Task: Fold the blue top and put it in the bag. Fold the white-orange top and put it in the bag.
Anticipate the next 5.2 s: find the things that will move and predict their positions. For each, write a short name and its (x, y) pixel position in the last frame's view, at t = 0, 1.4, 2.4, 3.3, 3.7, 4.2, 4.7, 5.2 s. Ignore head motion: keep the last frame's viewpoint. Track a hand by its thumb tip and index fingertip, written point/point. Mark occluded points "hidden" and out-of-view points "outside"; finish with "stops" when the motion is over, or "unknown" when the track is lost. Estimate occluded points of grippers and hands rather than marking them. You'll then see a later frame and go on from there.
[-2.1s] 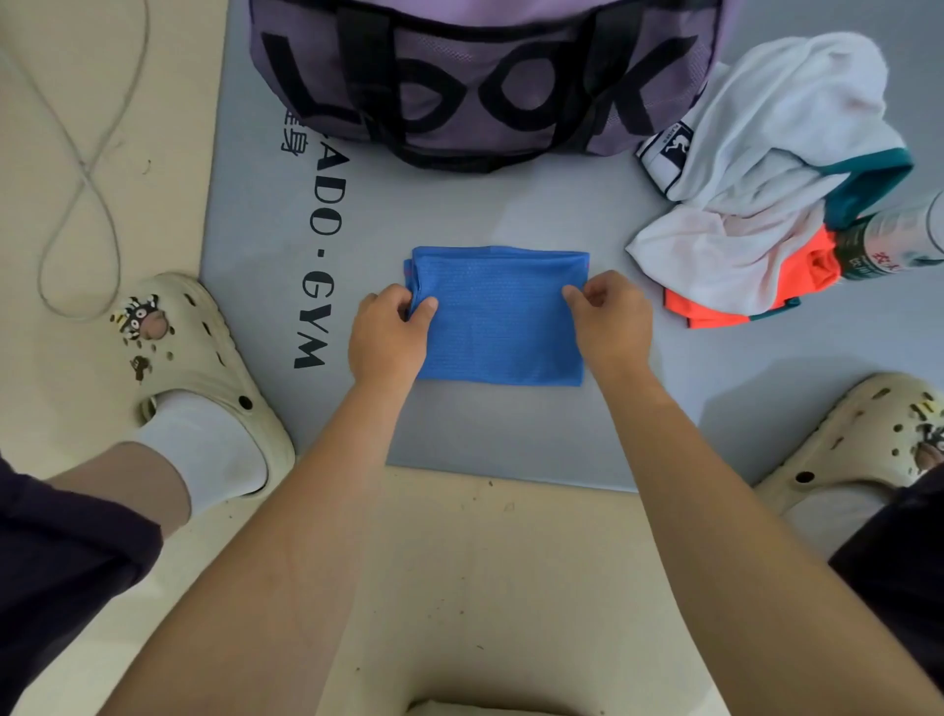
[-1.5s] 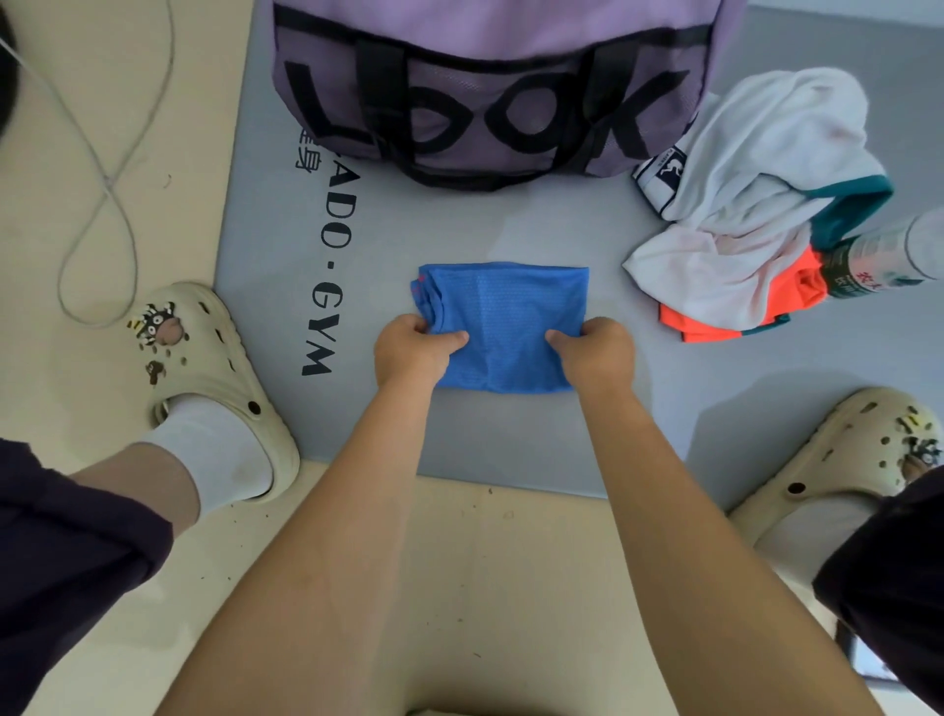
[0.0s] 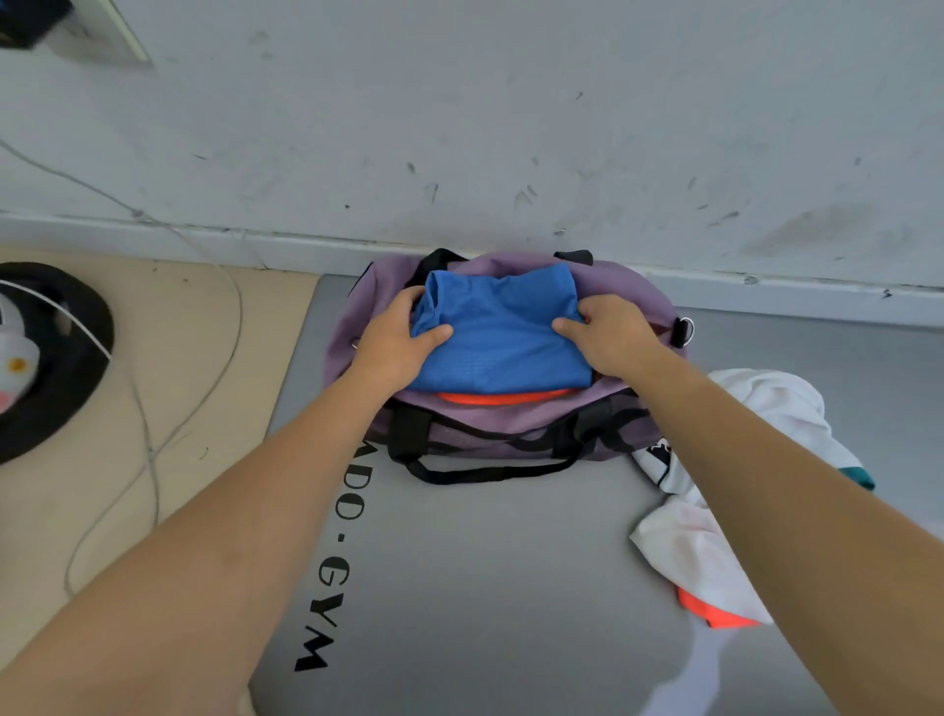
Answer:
blue top: (499, 332) (506, 353) stops
white-orange zip top: (745, 472) (745, 472) outside hidden hidden hidden hidden hidden
left hand: (450, 323)/(426, 284) (649, 465)/(621, 494) outside unknown
right hand: (557, 315)/(579, 333) (721, 513)/(760, 485) outside unknown

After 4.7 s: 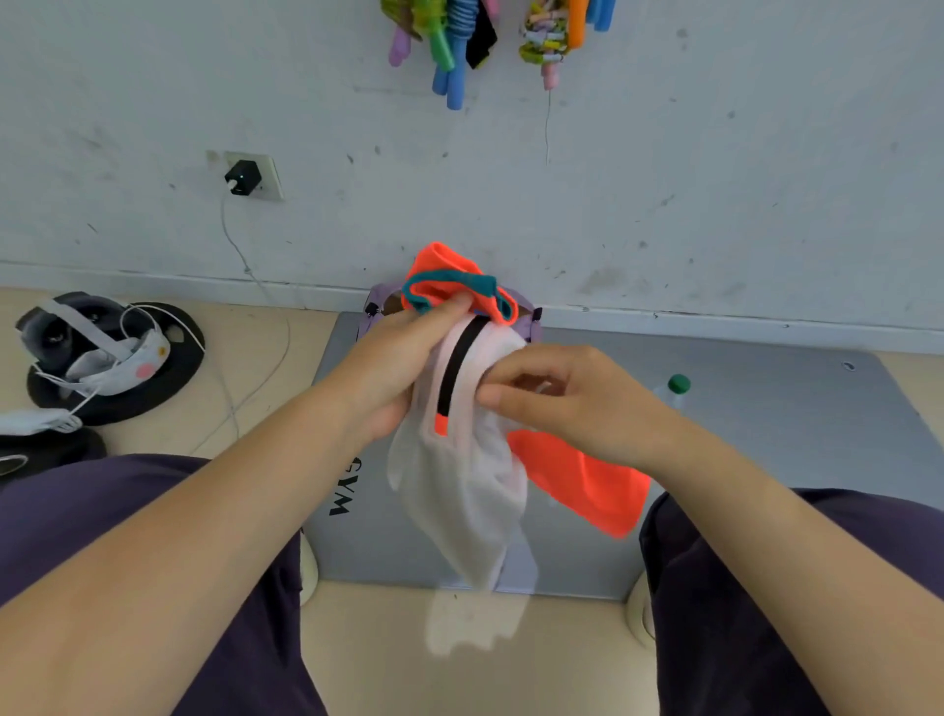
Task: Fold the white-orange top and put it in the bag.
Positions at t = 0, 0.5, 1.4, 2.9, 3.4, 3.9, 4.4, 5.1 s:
white-orange zip top: (472, 435) (453, 464) (476, 438) (487, 402) (525, 456) (532, 460) (503, 454) (489, 448)
left hand: (472, 292)/(493, 311) (484, 302)/(496, 313) (508, 299)/(506, 321) (393, 266)/(380, 250) (517, 379)/(511, 362) (515, 364)/(505, 375) (511, 372)/(447, 382) (514, 321)/(526, 332)
right hand: (479, 396)/(488, 406) (486, 405)/(496, 419) (516, 371)/(512, 383) (622, 277)/(597, 290) (556, 333)/(537, 342) (573, 314)/(557, 331) (564, 319)/(551, 330) (538, 391)/(543, 360)

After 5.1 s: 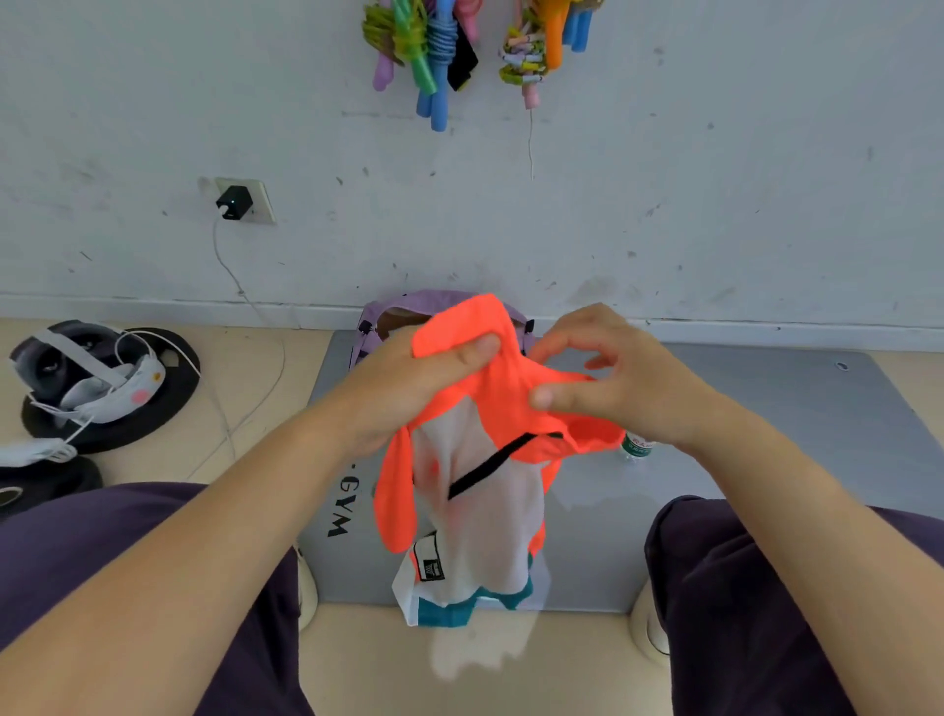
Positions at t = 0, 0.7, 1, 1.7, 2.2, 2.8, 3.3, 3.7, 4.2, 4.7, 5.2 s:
white-orange zip top: (479, 465) (523, 450) (530, 458) (500, 469) (496, 474) (518, 476) (507, 473) (510, 463) (495, 486) (506, 443) (491, 434)
left hand: (497, 339)/(510, 349) (432, 351)/(474, 305) (427, 377)/(458, 370) (435, 379)/(407, 364) (419, 389)/(392, 373) (430, 411)/(429, 397) (426, 391)/(413, 388) (441, 369)/(417, 380) (437, 433)/(435, 423) (417, 310)/(414, 321) (405, 292)/(387, 328)
right hand: (524, 407)/(528, 375) (587, 315)/(577, 314) (583, 318)/(579, 323) (574, 373)/(541, 326) (579, 382)/(598, 377) (572, 370)/(578, 364) (579, 359)/(596, 328) (581, 330)/(590, 340) (571, 410)/(557, 398) (600, 306)/(584, 331) (619, 288)/(630, 327)

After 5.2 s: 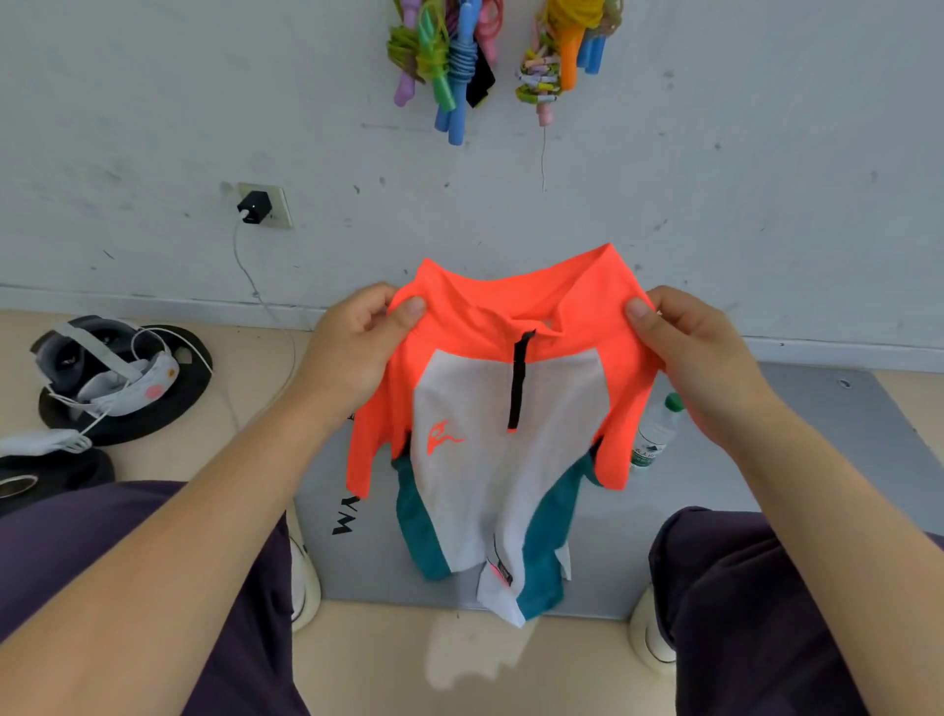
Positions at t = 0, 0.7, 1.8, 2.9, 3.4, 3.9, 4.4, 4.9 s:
white-orange zip top: (501, 435) (514, 464) (537, 481) (477, 555) (481, 564) (475, 554) (478, 579) (475, 589)
left hand: (425, 299)/(405, 332) (434, 345)/(408, 369) (340, 171)/(311, 222) (427, 460)/(407, 431) (419, 489)/(398, 485) (355, 440)/(335, 427) (379, 558)/(380, 572) (380, 538)/(359, 564)
right hand: (627, 300)/(636, 338) (607, 390)/(602, 400) (752, 201)/(731, 250) (535, 478)/(544, 460) (555, 483)/(561, 462) (477, 530)/(498, 486) (566, 580)/(577, 589) (565, 545)/(568, 568)

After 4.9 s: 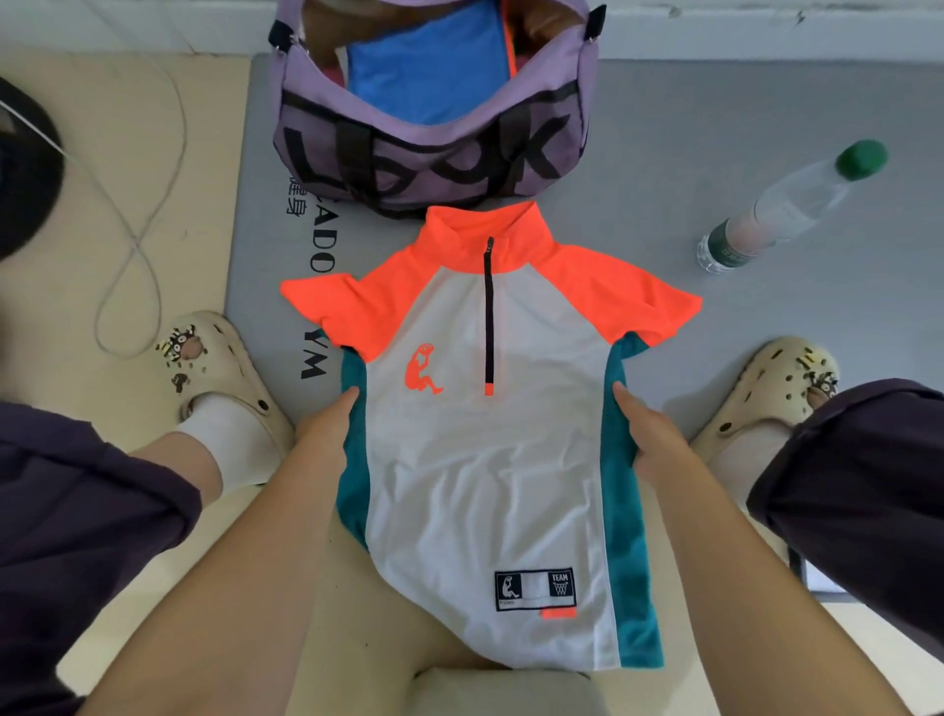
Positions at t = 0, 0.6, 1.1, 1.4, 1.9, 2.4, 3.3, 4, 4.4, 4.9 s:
white-orange zip top: (490, 435) (487, 421) (490, 410) (491, 416) (490, 417) (489, 417) (487, 184) (493, 349) stops
left hand: (363, 383)/(344, 409) (345, 356)/(342, 346) (357, 357)/(350, 362) (337, 335)/(337, 341) (418, 341)/(411, 321) (414, 358)/(393, 354) (364, 189)/(274, 216) (443, 390)/(436, 338) (466, 354)/(451, 308) (437, 320)/(419, 274)
right hand: (607, 384)/(607, 405) (634, 359)/(638, 341) (625, 341)/(623, 342) (645, 334)/(642, 335) (548, 348)/(556, 317) (564, 350)/(569, 333) (683, 138)/(714, 168) (538, 380)/(536, 335) (587, 323)/(610, 284) (634, 318)/(640, 301)

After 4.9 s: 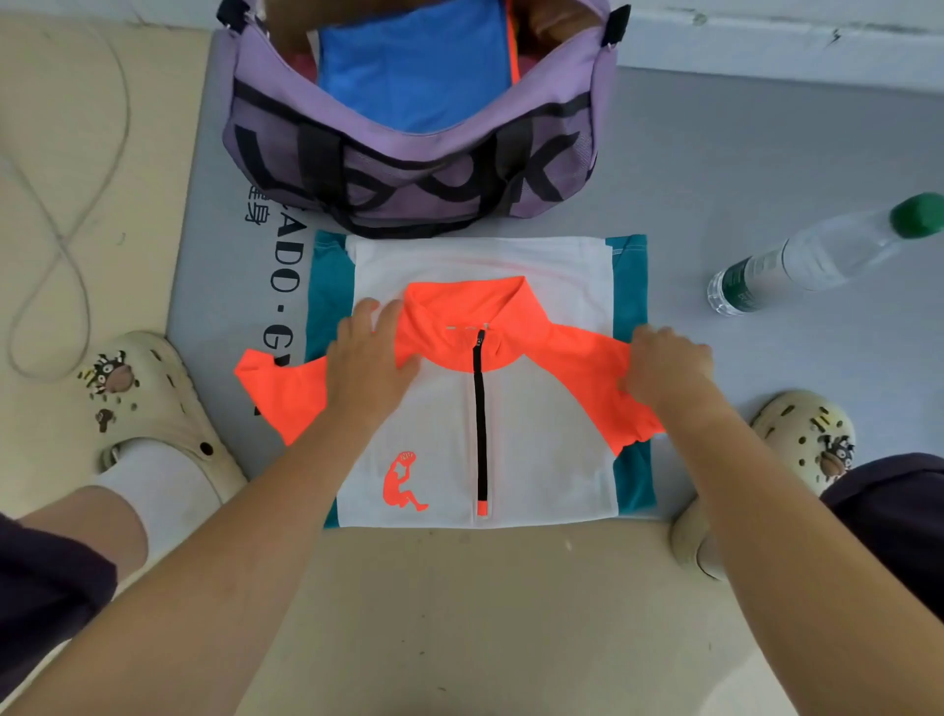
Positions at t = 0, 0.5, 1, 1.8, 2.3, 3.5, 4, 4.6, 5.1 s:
white-orange zip top: (481, 384) (477, 380) (481, 370) (472, 365) (472, 364) (486, 372) stops
left hand: (415, 355)/(396, 302) (373, 318)/(351, 339) (351, 291)/(344, 301) (523, 436)/(489, 353) (526, 434)/(490, 350) (469, 425)/(440, 364) (341, 455)/(317, 480) (304, 457)/(289, 449) (328, 368)/(314, 316)
right hand: (638, 364)/(645, 343) (566, 337)/(587, 344) (582, 309)/(591, 319) (666, 346)/(664, 337) (629, 446)/(645, 457) (575, 458)/(593, 433) (415, 448)/(429, 386) (415, 453)/(430, 388) (403, 435)/(421, 360)

